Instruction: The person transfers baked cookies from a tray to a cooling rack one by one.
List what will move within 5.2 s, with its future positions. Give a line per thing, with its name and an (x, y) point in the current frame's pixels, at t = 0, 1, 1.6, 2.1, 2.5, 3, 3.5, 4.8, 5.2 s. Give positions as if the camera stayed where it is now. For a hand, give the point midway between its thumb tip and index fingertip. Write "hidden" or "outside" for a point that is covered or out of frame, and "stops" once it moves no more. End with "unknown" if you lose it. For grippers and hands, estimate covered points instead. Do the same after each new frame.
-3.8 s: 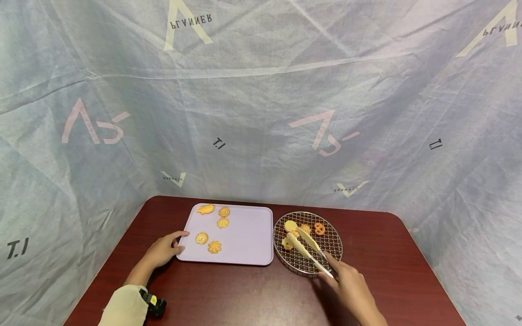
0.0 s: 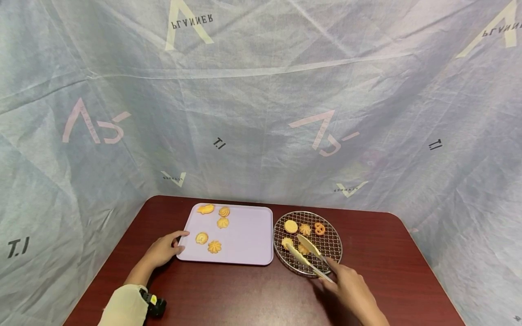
metal tongs with cream tips: (313, 260) (295, 258) (280, 255) (270, 255) (262, 255) (255, 255) (246, 254) (239, 255) (241, 253)
right hand: (322, 268) (304, 266) (288, 263) (277, 261) (268, 262) (261, 260) (252, 257) (244, 259) (247, 258)

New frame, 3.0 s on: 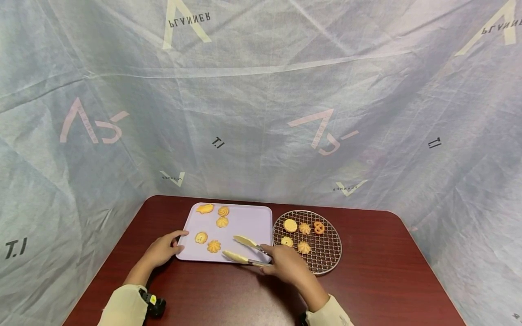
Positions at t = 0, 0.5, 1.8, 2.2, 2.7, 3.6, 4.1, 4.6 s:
metal tongs with cream tips: (254, 254) (246, 254) (238, 254) (241, 253) (246, 251) (264, 251) (279, 252) (293, 253)
flower-shaped ridged cookie: (214, 246) (214, 246) (214, 244) (216, 242) (222, 239) (240, 236) (255, 235) (271, 233)
right hand: (261, 259) (251, 256) (243, 258) (246, 257) (253, 256) (272, 258) (288, 260) (303, 261)

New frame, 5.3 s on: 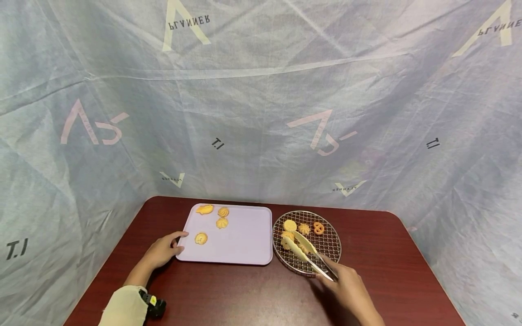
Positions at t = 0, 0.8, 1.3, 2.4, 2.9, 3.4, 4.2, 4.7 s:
metal tongs with cream tips: (311, 257) (334, 262) (342, 266) (341, 264) (328, 258) (314, 253) (292, 245) (279, 241)
flower-shaped ridged cookie: (288, 235) (312, 239) (320, 243) stops
right hand: (319, 265) (342, 270) (350, 274) (348, 272) (334, 266) (321, 259) (300, 252) (286, 248)

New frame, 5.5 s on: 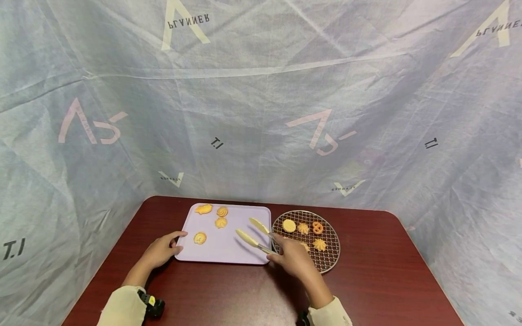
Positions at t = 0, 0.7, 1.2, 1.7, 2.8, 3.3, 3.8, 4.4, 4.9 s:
metal tongs with cream tips: (265, 239) (249, 239) (244, 237) (238, 235) (240, 234) (243, 234) (249, 234) (259, 234) (268, 231)
small golden swirl cookie: (221, 223) (221, 223) (221, 223) (221, 223) (224, 222) (227, 220) (232, 220) (241, 218) (250, 214)
right hand: (270, 244) (255, 244) (249, 241) (244, 239) (247, 239) (249, 239) (255, 238) (265, 239) (271, 237)

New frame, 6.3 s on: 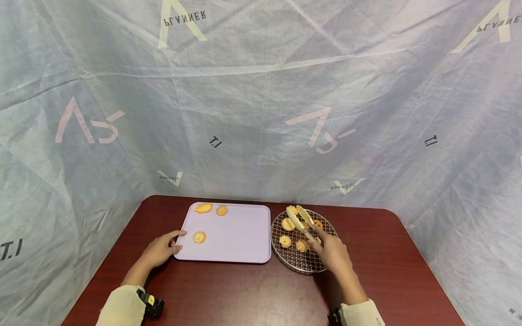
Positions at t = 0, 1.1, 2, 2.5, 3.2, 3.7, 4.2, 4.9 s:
metal tongs with cream tips: (308, 228) (312, 231) (312, 232) (307, 231) (286, 232) (275, 233) (265, 232) (251, 231)
right hand: (312, 233) (319, 237) (319, 238) (312, 236) (291, 239) (279, 239) (269, 238) (257, 238)

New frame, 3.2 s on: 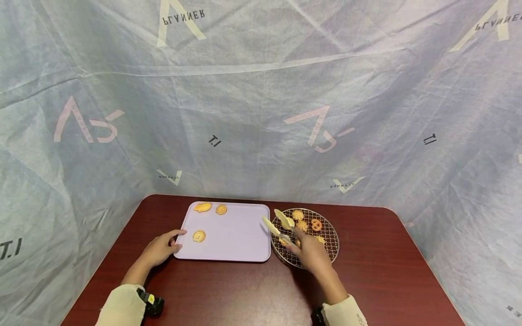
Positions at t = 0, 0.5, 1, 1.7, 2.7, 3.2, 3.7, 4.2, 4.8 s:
metal tongs with cream tips: (285, 231) (275, 232) (264, 231) (251, 230) (238, 221) (234, 220) (234, 221) (237, 225) (241, 228)
right hand: (290, 237) (279, 238) (269, 237) (257, 237) (244, 226) (240, 226) (240, 228) (242, 231) (246, 232)

